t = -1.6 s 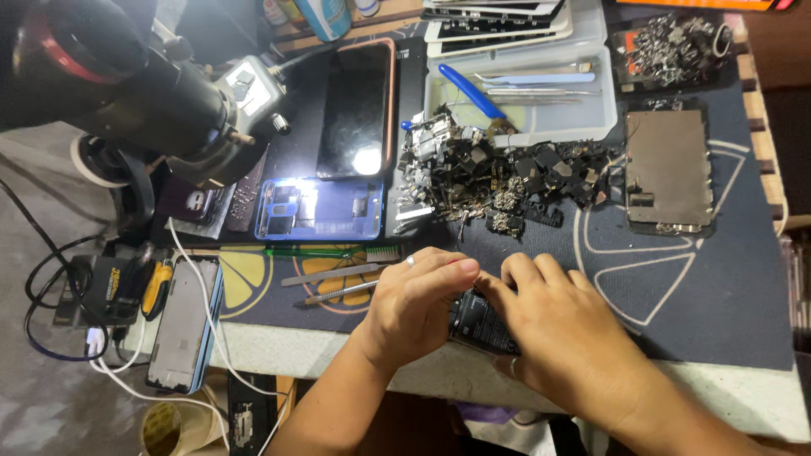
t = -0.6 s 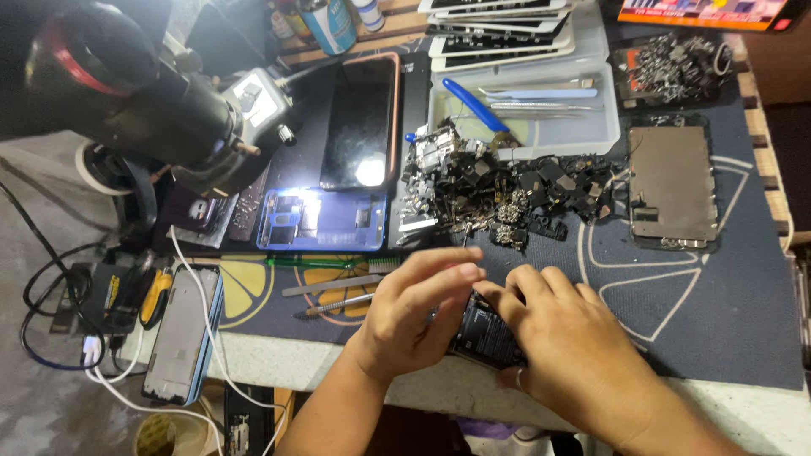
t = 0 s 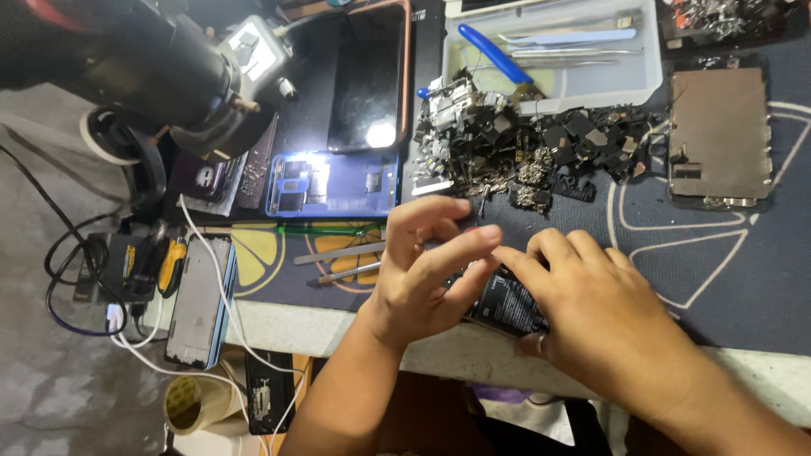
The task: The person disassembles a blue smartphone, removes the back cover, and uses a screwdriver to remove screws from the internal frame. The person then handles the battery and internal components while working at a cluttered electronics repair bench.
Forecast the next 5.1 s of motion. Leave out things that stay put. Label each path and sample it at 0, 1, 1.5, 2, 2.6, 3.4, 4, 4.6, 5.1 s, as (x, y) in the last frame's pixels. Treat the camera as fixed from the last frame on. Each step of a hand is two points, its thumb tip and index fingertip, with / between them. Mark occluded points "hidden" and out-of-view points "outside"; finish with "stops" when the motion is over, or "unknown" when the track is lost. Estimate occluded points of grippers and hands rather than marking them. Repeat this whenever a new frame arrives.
precision screwdriver with red cap: (489, 250) (475, 249) (473, 247) (480, 245) (476, 245) (475, 258) (447, 233) (452, 238) (425, 236)
left hand: (483, 250)/(490, 231) (480, 256)/(473, 229) (487, 256)/(472, 224) (479, 250)/(470, 228) (484, 256)/(467, 232) (486, 265)/(457, 239) (461, 251)/(403, 214) (461, 258)/(408, 213) (440, 245)/(382, 216)
right hand: (527, 352)/(502, 252) (527, 353)/(502, 252) (525, 352)/(500, 254) (525, 354)/(500, 254) (525, 354)/(498, 255) (508, 280)/(516, 254) (505, 270)/(509, 257) (509, 273)/(505, 253) (504, 342)/(501, 259)

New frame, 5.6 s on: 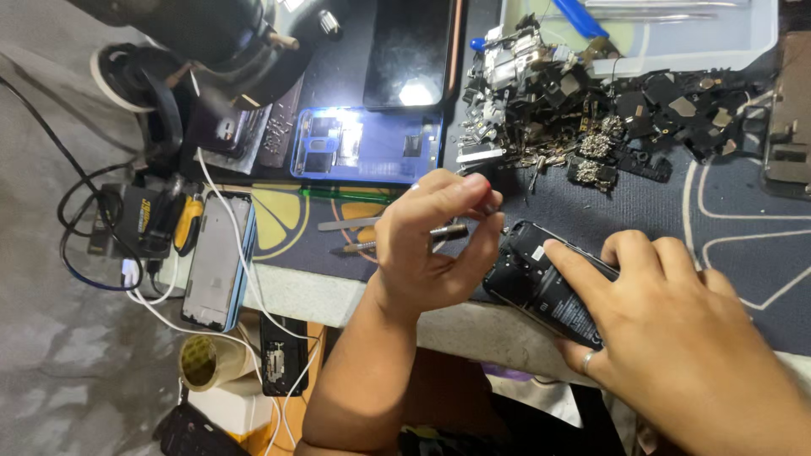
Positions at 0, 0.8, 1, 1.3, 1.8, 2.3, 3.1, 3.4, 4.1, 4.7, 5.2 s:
precision screwdriver with red cap: (487, 203) (505, 213) (504, 218) (502, 213) (498, 212) (515, 209) (524, 220) (521, 224) (525, 216) (506, 210) (482, 211)
left hand: (498, 211)/(472, 178) (507, 222)/(496, 194) (504, 225)/(497, 196) (511, 221)/(494, 192) (519, 226)/(496, 191) (521, 228)/(502, 200) (526, 226)/(516, 205) (526, 225)/(512, 203) (520, 224)/(516, 203) (518, 216)/(490, 188) (503, 216)/(446, 189)
right hand: (573, 360)/(561, 250) (570, 354)/(560, 248) (571, 355)/(561, 248) (573, 354)/(563, 250) (579, 352)/(557, 245) (579, 332)/(562, 240) (534, 262)/(533, 229) (533, 260)/(535, 234) (534, 255)/(536, 229) (530, 251)/(533, 226) (529, 246)/(532, 228)

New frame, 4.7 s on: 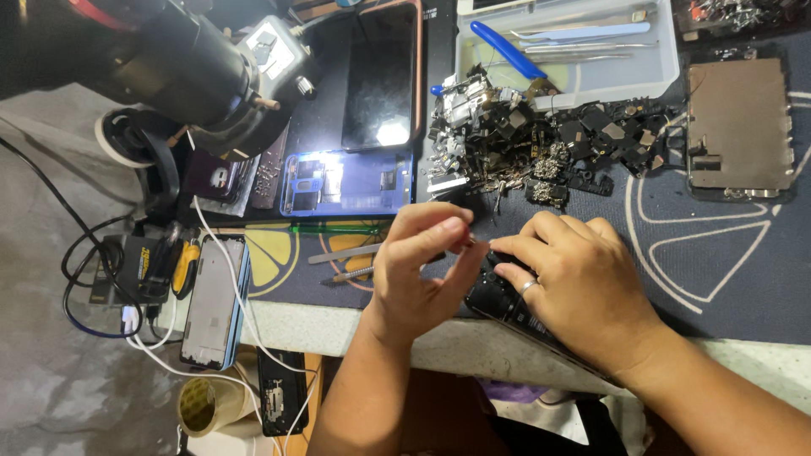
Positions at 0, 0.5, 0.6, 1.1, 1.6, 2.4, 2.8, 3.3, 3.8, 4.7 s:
precision screwdriver with red cap: (468, 238) (448, 241) (449, 241) (441, 237) (442, 236) (477, 258) (485, 264) (490, 263) (491, 262) (469, 261)
opened smartphone with exposed battery: (535, 315) (535, 317) (534, 317) (540, 316) (541, 314) (545, 314) stops
left hand: (481, 243)/(449, 220) (469, 244)/(413, 224) (469, 245)/(411, 226) (454, 245)/(401, 219) (456, 242)/(401, 221) (492, 261)/(465, 242) (499, 271)/(475, 253) (502, 269)/(478, 251) (501, 267)/(484, 247) (501, 270)/(465, 240)
right hand: (499, 275)/(500, 251) (498, 270)/(499, 253) (497, 267)/(502, 256) (503, 260)/(500, 247) (498, 264)/(497, 241) (513, 293)/(515, 251) (516, 291)/(519, 253) (515, 291)/(520, 253) (519, 291)/(519, 253) (527, 293)/(522, 259)

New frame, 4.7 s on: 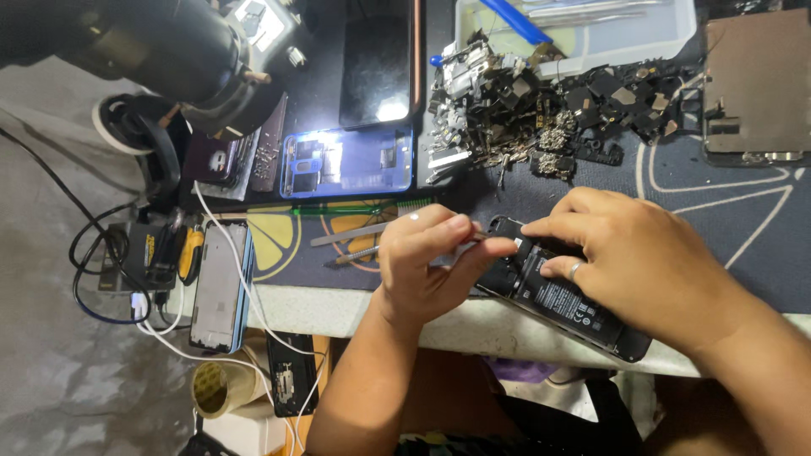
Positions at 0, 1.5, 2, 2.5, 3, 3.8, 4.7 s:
precision screwdriver with red cap: (475, 236) (497, 235) (492, 237) (490, 238) (489, 227) (451, 221) (440, 256)
opened smartphone with exposed battery: (561, 291) (562, 293) (562, 293) (557, 290) (559, 292) (554, 298) (531, 282)
left hand: (510, 245)/(470, 214) (493, 236)/(486, 219) (509, 252)/(482, 220) (497, 243)/(479, 221) (494, 235)/(475, 206) (462, 223)/(401, 198) (460, 253)/(415, 242)
right hand: (537, 269)/(532, 234) (533, 271)/(528, 233) (535, 274)/(532, 235) (528, 264)/(524, 233) (523, 254)/(516, 227) (510, 255)/(527, 240) (526, 319)/(513, 232)

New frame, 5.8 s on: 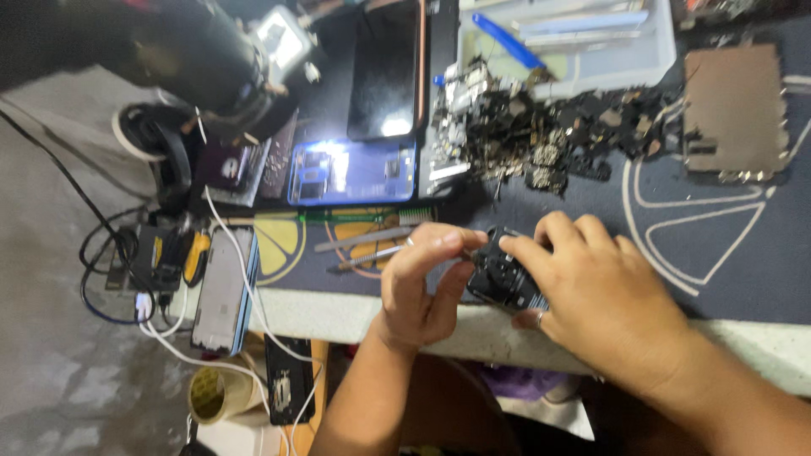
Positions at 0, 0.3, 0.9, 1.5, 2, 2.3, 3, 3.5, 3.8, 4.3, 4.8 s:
precision screwdriver with red cap: (463, 252) (475, 258) (469, 256) (471, 255) (463, 250) (467, 255) (466, 255) (477, 259) (476, 257) (446, 250) (431, 241)
opened smartphone with exposed battery: (523, 285) (527, 283) (529, 284) (531, 283) (530, 282) (532, 283) (548, 297) (563, 302) (568, 300) (554, 297) (551, 297)
left hand: (468, 256)/(450, 238) (481, 255)/(456, 241) (476, 266)/(448, 244) (476, 261)/(454, 243) (470, 256)/(445, 235) (475, 257)/(450, 239) (474, 259)/(451, 240) (483, 262)/(464, 247) (481, 258)/(462, 242) (468, 254)/(414, 237) (441, 251)/(381, 226)
right hand: (525, 321)/(507, 238) (527, 320)/(507, 239) (524, 320)/(508, 238) (535, 321)/(511, 240) (520, 321)/(509, 238) (522, 324)/(512, 240) (524, 317)/(512, 236) (516, 297)/(520, 234) (538, 229)/(566, 231) (527, 263)/(519, 241) (509, 268)/(516, 255)

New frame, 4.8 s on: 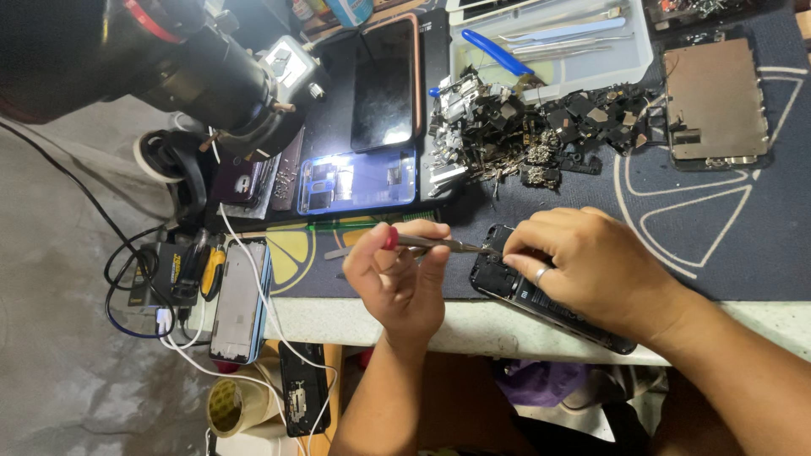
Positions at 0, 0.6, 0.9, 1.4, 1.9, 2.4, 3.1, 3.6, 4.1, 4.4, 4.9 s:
precision screwdriver with red cap: (432, 242) (426, 243) (443, 252) (462, 252) (466, 250) (470, 256) (474, 251) (473, 250) (463, 248) (466, 249) (471, 249)
opened smartphone with exposed battery: (550, 290) (551, 291) (531, 280) (532, 281) (531, 281) (530, 281) (526, 272) stops
left hand: (443, 251)/(385, 229) (437, 251)/(382, 228) (453, 261)/(409, 241) (473, 259)/(440, 237) (476, 258)/(448, 235) (484, 260)/(453, 242) (486, 253)/(462, 241) (475, 254)/(460, 236) (487, 250)/(448, 233) (487, 252)/(452, 232) (481, 252)/(452, 233)
right hand: (508, 265)/(514, 252) (510, 277)/(513, 240) (536, 329)/(518, 238) (536, 328)/(511, 240) (537, 327)/(510, 239) (538, 325)/(509, 241) (524, 315)/(500, 236) (529, 317)/(500, 236) (525, 317)/(500, 235) (523, 318)/(499, 234) (521, 308)/(501, 236)

